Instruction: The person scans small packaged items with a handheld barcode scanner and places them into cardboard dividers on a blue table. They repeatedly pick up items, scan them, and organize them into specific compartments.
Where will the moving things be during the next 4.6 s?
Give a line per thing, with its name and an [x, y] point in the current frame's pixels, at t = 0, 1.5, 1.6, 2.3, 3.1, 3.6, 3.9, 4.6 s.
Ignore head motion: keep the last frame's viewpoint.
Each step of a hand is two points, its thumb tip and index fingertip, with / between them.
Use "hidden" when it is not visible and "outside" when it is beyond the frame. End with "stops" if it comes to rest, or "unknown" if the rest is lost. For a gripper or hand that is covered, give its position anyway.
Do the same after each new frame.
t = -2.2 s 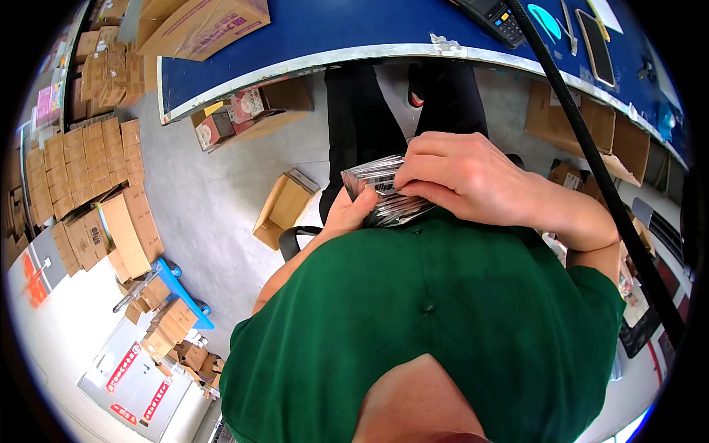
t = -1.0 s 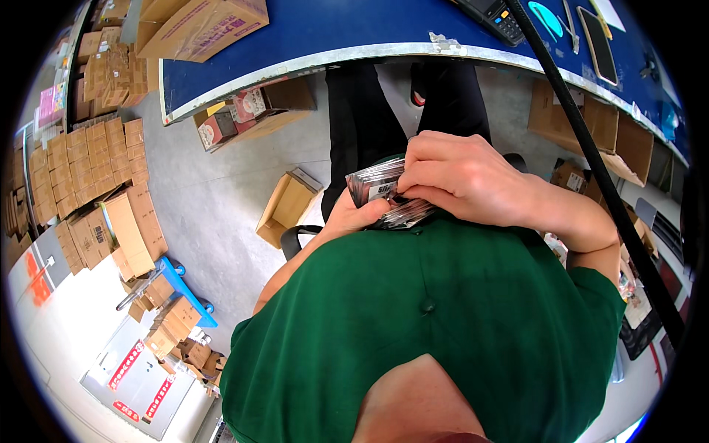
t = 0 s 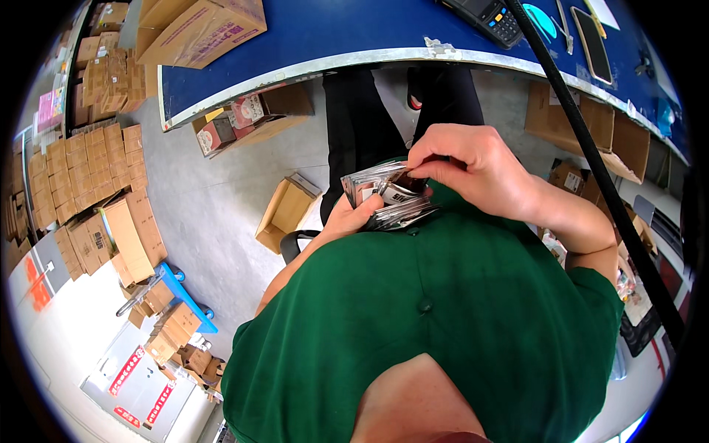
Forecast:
thick stack of small plastic packets: [387, 196] [383, 196] [385, 197] [375, 175] [365, 196] [360, 165] [347, 180] [351, 195]
left hand: [380, 194]/[392, 168] [374, 201]/[389, 166] [376, 206]/[392, 168] [367, 189]/[385, 161] [356, 208]/[375, 171] [346, 173]/[368, 146] [334, 192]/[355, 153] [329, 196]/[350, 164]
right hand: [422, 175]/[418, 167] [409, 191]/[406, 183] [410, 192]/[405, 185] [402, 176]/[395, 169] [390, 191]/[384, 187] [378, 141]/[371, 136] [379, 172]/[369, 171] [369, 189]/[361, 183]

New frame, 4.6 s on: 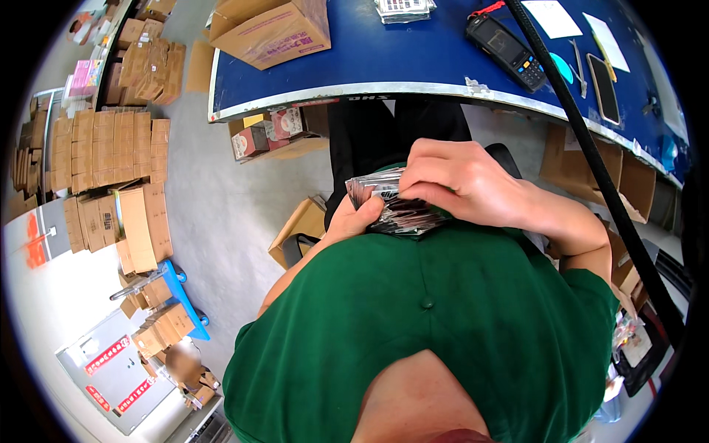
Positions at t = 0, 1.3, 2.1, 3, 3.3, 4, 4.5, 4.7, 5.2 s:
thick stack of small plastic packets: [394, 202] [391, 178] [387, 178] [390, 183] stops
left hand: [373, 201]/[391, 179] [367, 168]/[393, 162] [356, 160]/[391, 160] [371, 178]/[380, 173] [367, 172]/[379, 176] [359, 166]/[392, 161] [362, 173]/[390, 163] [365, 175]/[392, 163] [374, 183]/[401, 159]
right hand: [414, 195]/[409, 188] [406, 166]/[400, 159] [401, 162]/[398, 150] [401, 168]/[399, 157] [406, 161]/[407, 152] [403, 160]/[401, 151] [400, 163]/[396, 158] [403, 165]/[399, 158] [404, 169]/[401, 162]

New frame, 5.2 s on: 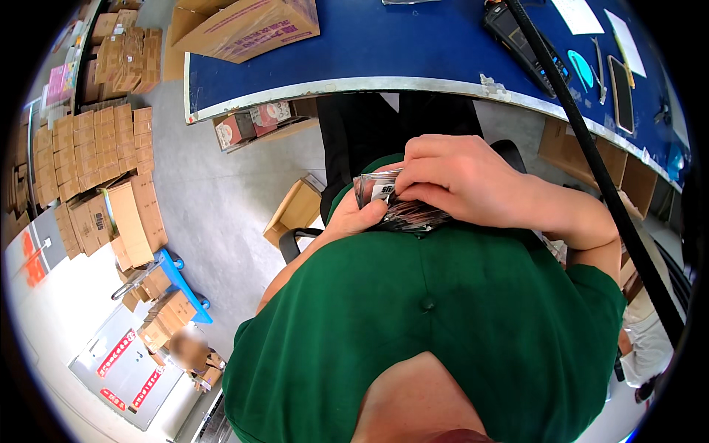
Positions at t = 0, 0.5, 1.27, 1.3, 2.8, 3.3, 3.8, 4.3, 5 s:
left hand: [379, 206]/[405, 164] [377, 198]/[405, 164] [361, 190]/[401, 160] [358, 186]/[400, 160] [372, 187]/[402, 168] [375, 184]/[407, 165] [375, 179]/[405, 165] [369, 170]/[407, 172] [373, 179]/[401, 166]
right hand: [411, 190]/[409, 185] [418, 180]/[418, 175] [411, 185]/[410, 178] [411, 188]/[409, 182] [415, 189]/[407, 180] [418, 174]/[413, 168] [423, 183]/[418, 177] [414, 196]/[410, 191] [409, 184]/[406, 176]

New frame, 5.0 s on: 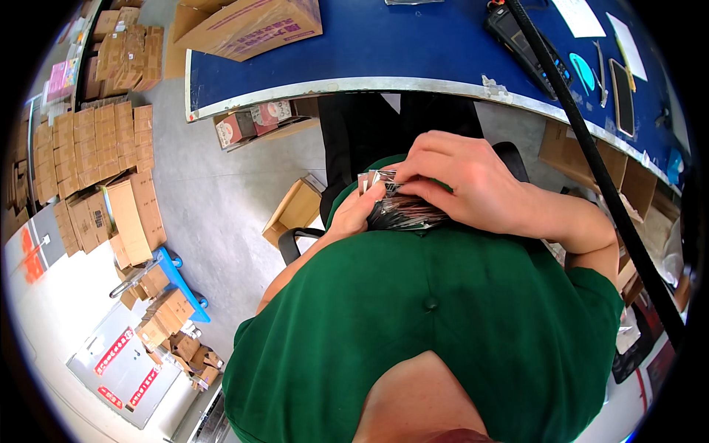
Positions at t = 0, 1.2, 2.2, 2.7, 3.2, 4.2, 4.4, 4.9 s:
left hand: [374, 180]/[402, 167] [383, 188]/[409, 165] [378, 187]/[411, 166] [361, 181]/[407, 169] [364, 178]/[404, 173] [382, 192]/[407, 174] [382, 191]/[408, 173] [384, 194]/[413, 177]
right hand: [410, 185]/[407, 177] [415, 188]/[412, 181] [427, 174]/[429, 172] [418, 181]/[413, 172] [418, 181]/[421, 174] [425, 171]/[428, 167] [425, 175]/[423, 171] [416, 174]/[414, 170]

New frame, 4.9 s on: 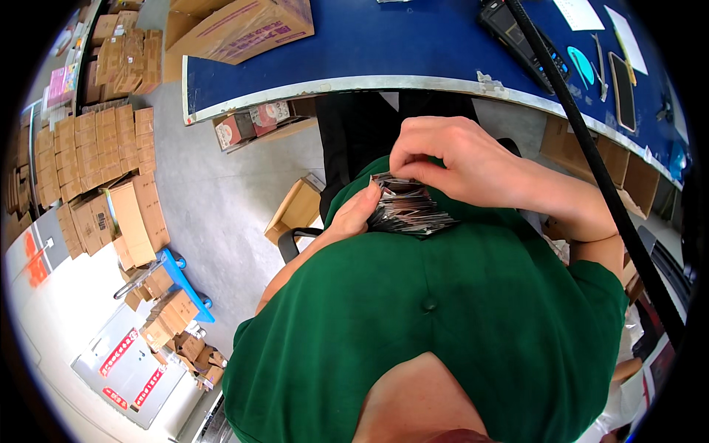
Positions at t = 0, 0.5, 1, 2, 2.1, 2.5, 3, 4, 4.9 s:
thick stack of small plastic packets: [408, 207] [409, 210] [409, 213] [409, 219] [409, 226] [394, 231] [416, 129] hidden hidden
left hand: [377, 194]/[409, 176] [378, 195]/[413, 176] [378, 197]/[415, 175] [379, 211]/[412, 188] [379, 217]/[410, 191] [377, 253]/[413, 203] [416, 148]/[426, 127] outside unknown
right hand: [409, 173]/[406, 168] [404, 179]/[401, 176] [405, 186]/[397, 180] [419, 175]/[416, 172] [418, 191]/[415, 188] [410, 247]/[377, 197] [438, 139]/[433, 101] unknown

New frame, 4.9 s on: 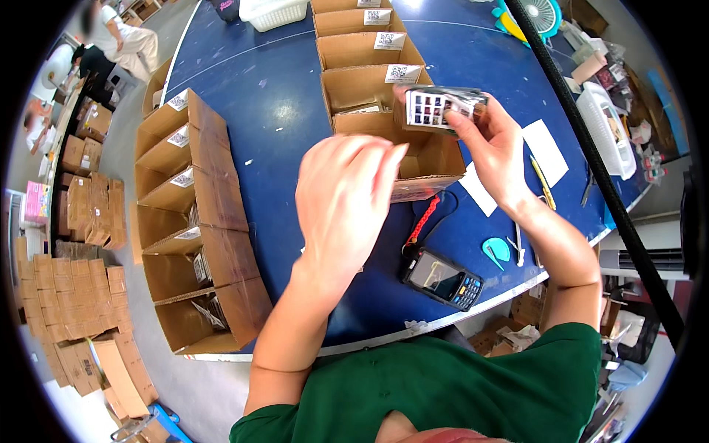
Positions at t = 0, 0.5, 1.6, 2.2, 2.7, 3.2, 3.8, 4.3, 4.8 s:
thick stack of small plastic packets: [441, 109] [420, 107] [421, 123] [439, 135] [437, 143] [435, 137] [437, 133] [410, 124] hidden
thin packet with white printed card: hidden hidden hidden [385, 184] hidden hidden hidden [364, 145] [381, 330]
left hand: [395, 163]/[384, 161] [385, 152]/[379, 149] [379, 141]/[389, 143] [370, 169]/[368, 167] [403, 185]/[388, 183] [386, 195]/[382, 190] [381, 175]/[381, 172] [334, 133]/[338, 131] [330, 340]/[354, 323]
right hand: [451, 116]/[449, 106] [437, 115]/[437, 102] [431, 133]/[437, 111] [451, 150]/[455, 125] [450, 159]/[454, 127] [447, 154]/[453, 126] [448, 147]/[456, 122] [425, 127]/[430, 117] [387, 151]/[404, 134]

